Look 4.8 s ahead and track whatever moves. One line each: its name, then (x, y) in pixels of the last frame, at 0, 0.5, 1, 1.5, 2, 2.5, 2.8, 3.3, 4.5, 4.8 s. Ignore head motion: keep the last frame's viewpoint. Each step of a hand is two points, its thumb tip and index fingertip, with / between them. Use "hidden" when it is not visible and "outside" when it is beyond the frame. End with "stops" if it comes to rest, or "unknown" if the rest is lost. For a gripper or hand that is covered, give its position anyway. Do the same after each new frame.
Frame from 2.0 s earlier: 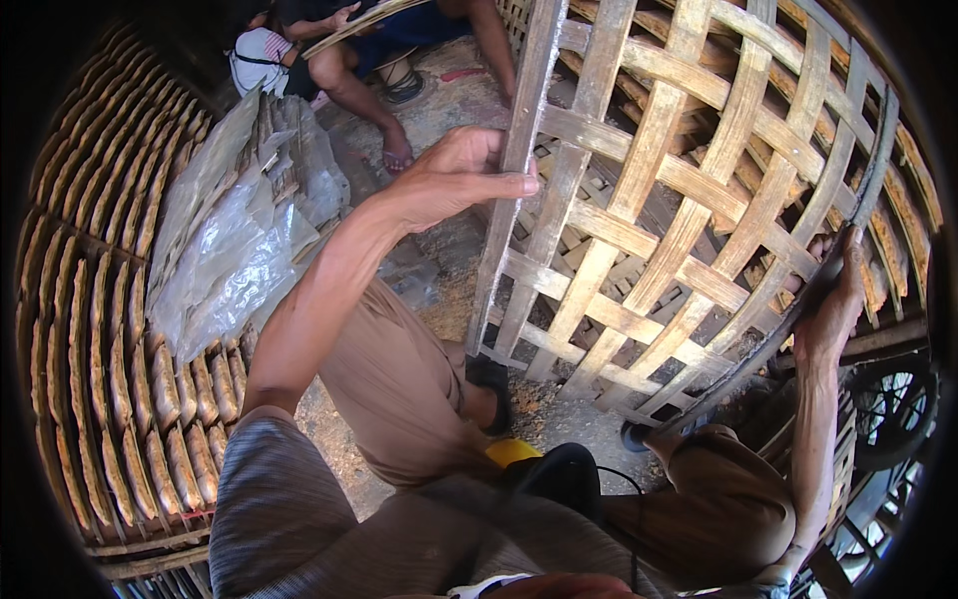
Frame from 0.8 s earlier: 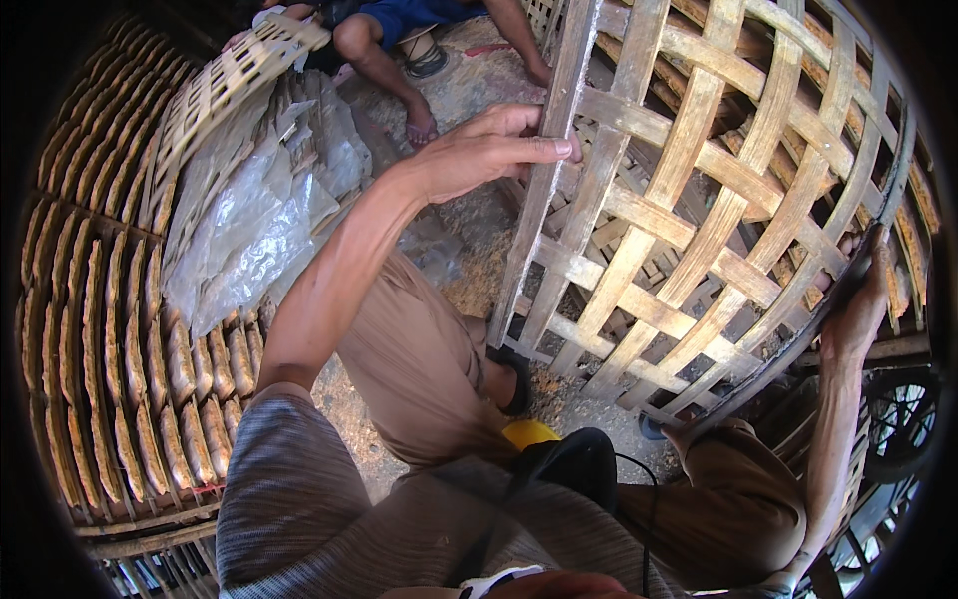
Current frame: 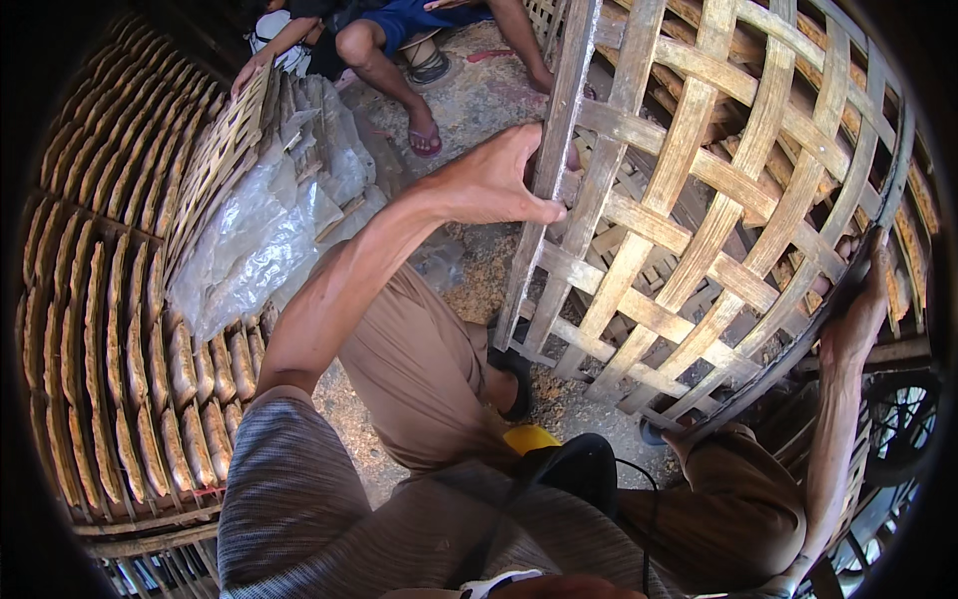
woven bamboo lattice tray: (716, 192) (717, 199) (718, 196) (712, 211) (711, 220) (717, 207) (719, 206) (701, 246) (661, 143) (670, 133)
left hand: (560, 208)/(569, 162) (567, 217)/(577, 168) (566, 209)/(576, 169) (572, 210)/(567, 174) (563, 234)/(563, 209) (580, 185)/(574, 188) (577, 183)/(572, 178) (552, 212)/(554, 193) (479, 49)/(487, 92) (470, 51)/(489, 82)
right hand: (874, 239)/(853, 225) (874, 242)/(854, 224) (876, 244)/(855, 222) (875, 245)/(855, 223) (882, 246)/(866, 229) (886, 253)/(871, 239) (889, 256)/(874, 242) (899, 259)/(884, 238) (783, 234)/(790, 210) (789, 226)/(797, 215)

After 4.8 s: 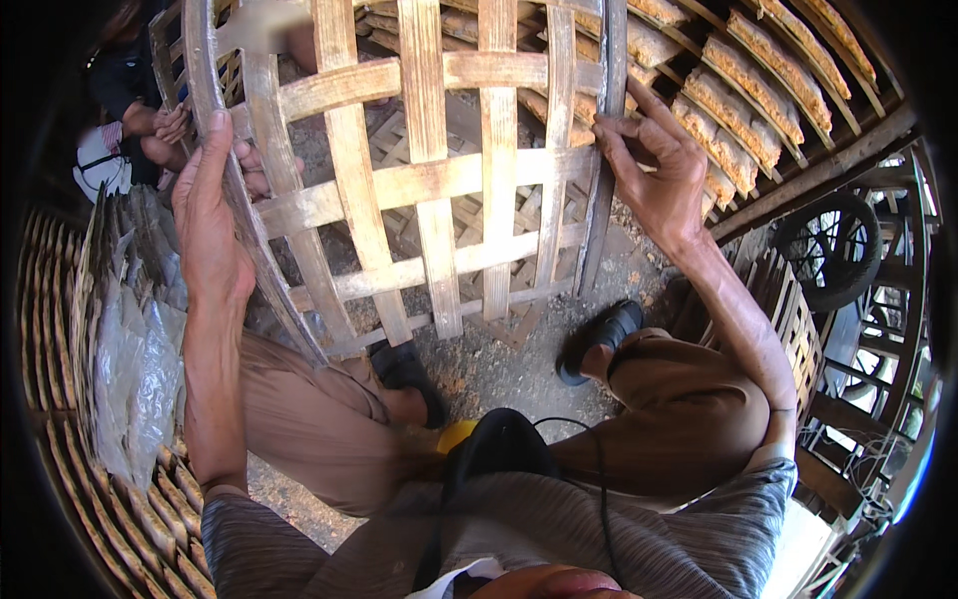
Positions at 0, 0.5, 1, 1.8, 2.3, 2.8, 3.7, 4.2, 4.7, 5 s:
woven bamboo lattice tray: (424, 105) (425, 181) (430, 192) (423, 121) (410, 110) (414, 84) (479, 79) (494, 83) (497, 95) (486, 95)
left hand: (216, 125)/(245, 144) (207, 118)/(226, 131) (230, 106)/(252, 127) (225, 120)/(260, 124) (223, 119)/(243, 142) (215, 122)/(240, 140) (259, 139)/(283, 154) (257, 155)/(284, 159) (270, 154)/(294, 155) (288, 143)/(310, 149)
right hand: (602, 132)/(608, 118) (609, 135)/(605, 124) (629, 130)/(649, 126) (597, 148)/(593, 121) (591, 152)/(596, 144) (644, 107)/(662, 76) (640, 119)/(662, 146) (704, 81)/(716, 51) (689, 100)/(694, 91) (686, 101)/(688, 92)

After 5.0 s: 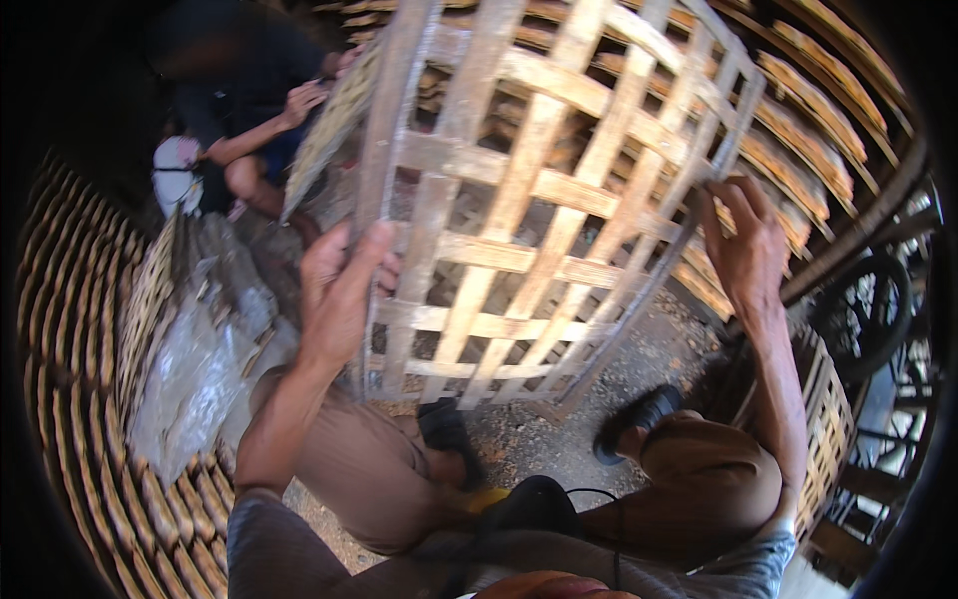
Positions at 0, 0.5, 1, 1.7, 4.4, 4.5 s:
woven bamboo lattice tray: (542, 202) (530, 210) (527, 300) (499, 228) (511, 313) (489, 292)
left hand: (378, 226)/(395, 232) (371, 216)/(395, 237) (456, 253)/(456, 255) (255, 184)/(239, 170) unknown
right hand: (711, 196)/(713, 188) (677, 205)/(690, 197) (507, 199)/(463, 124) (660, 202)/(680, 214) (625, 222)/(591, 231) (641, 204)/(600, 210)

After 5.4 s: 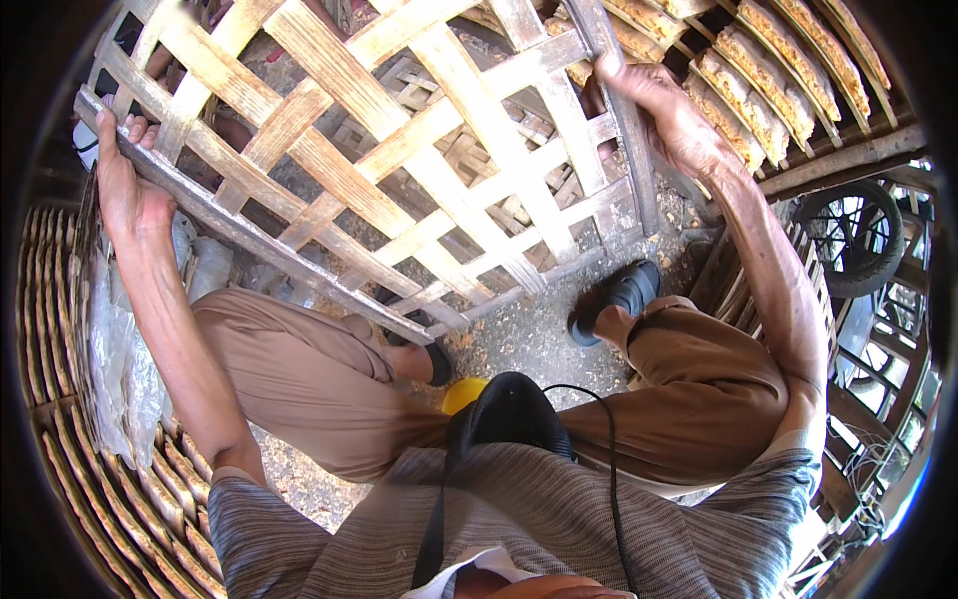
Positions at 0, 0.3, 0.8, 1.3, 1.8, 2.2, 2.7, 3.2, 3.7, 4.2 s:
woven bamboo lattice tray: (374, 127) (361, 117) (385, 114) (378, 131) (365, 123) (367, 128) (383, 119) (367, 110) (342, 91) (356, 87)
left hand: (107, 113)/(127, 124) (98, 125)/(118, 116) (102, 134)/(115, 137) (101, 112)/(124, 110) (105, 108)/(128, 104) (103, 125)/(125, 117) (102, 115)/(120, 122) (99, 131)/(121, 129) (103, 130)/(122, 125) (85, 155)/(102, 157)
right hand: (595, 72)/(570, 84) (581, 111)/(569, 107) (586, 108)/(559, 120) (557, 103)/(538, 111) (553, 105)/(541, 115) (558, 97)/(536, 90) (619, 89)/(568, 109) (631, 78)/(576, 104) (649, 87)/(605, 114) (670, 94)/(646, 135)

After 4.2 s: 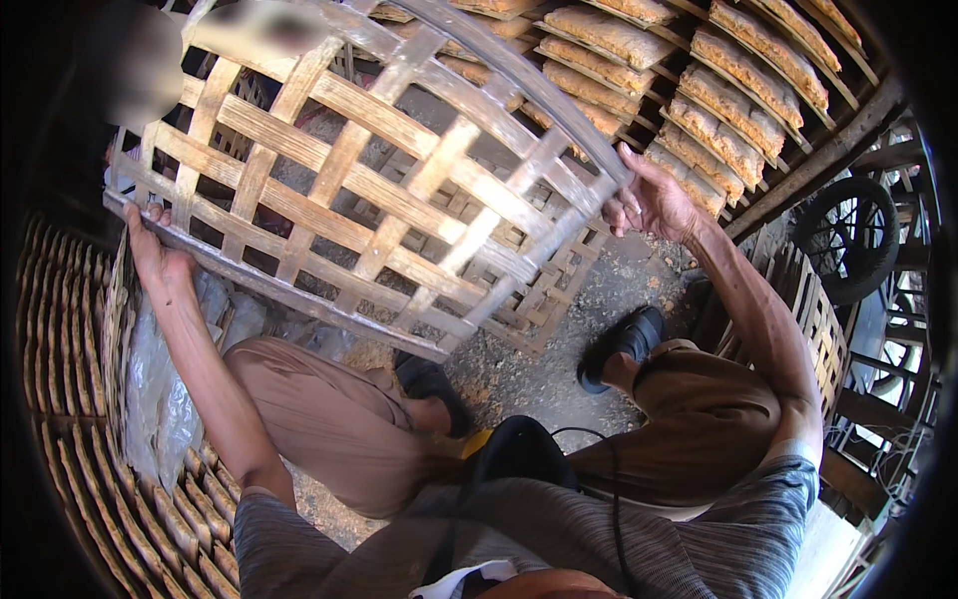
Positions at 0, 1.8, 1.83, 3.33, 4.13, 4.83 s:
woven bamboo lattice tray: (359, 172) (380, 160) (378, 162) (441, 166) (391, 197) (419, 192)
left hand: (127, 205)/(144, 211) (170, 173)/(197, 146) (173, 174)/(197, 147) (308, 145)/(327, 128) (314, 190)/(316, 167) (332, 191)/(338, 162)
right hand: (626, 143)/(610, 185) (599, 149)/(592, 162) (600, 149)/(596, 163) (618, 94)/(635, 59) (326, 80)/(325, 74) (231, 57)/(227, 49)

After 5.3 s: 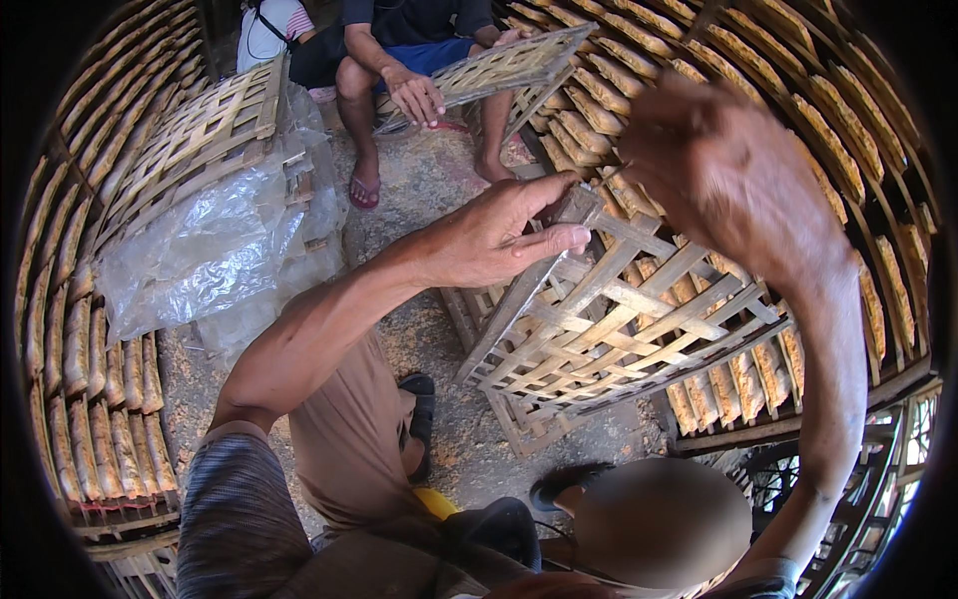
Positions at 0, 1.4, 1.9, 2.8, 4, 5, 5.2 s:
woven bamboo lattice tray: (614, 317) (624, 333) (646, 339) (618, 353) (638, 352) (662, 358) (661, 360)
small metal nail: hidden hidden hidden (629, 252) (725, 223) hidden hidden
left hand: (586, 240)/(594, 205) (603, 254)/(602, 214) (608, 271)/(617, 228) (605, 256)/(617, 221) (617, 236)/(620, 229) (622, 188)/(641, 217) (622, 187)/(640, 216)
right hand: (643, 164)/(642, 148) (654, 216)/(660, 200) (623, 183)/(624, 176) (658, 263)/(651, 266) (708, 259)/(706, 258) (631, 274)/(636, 264) (629, 281)/(635, 273)

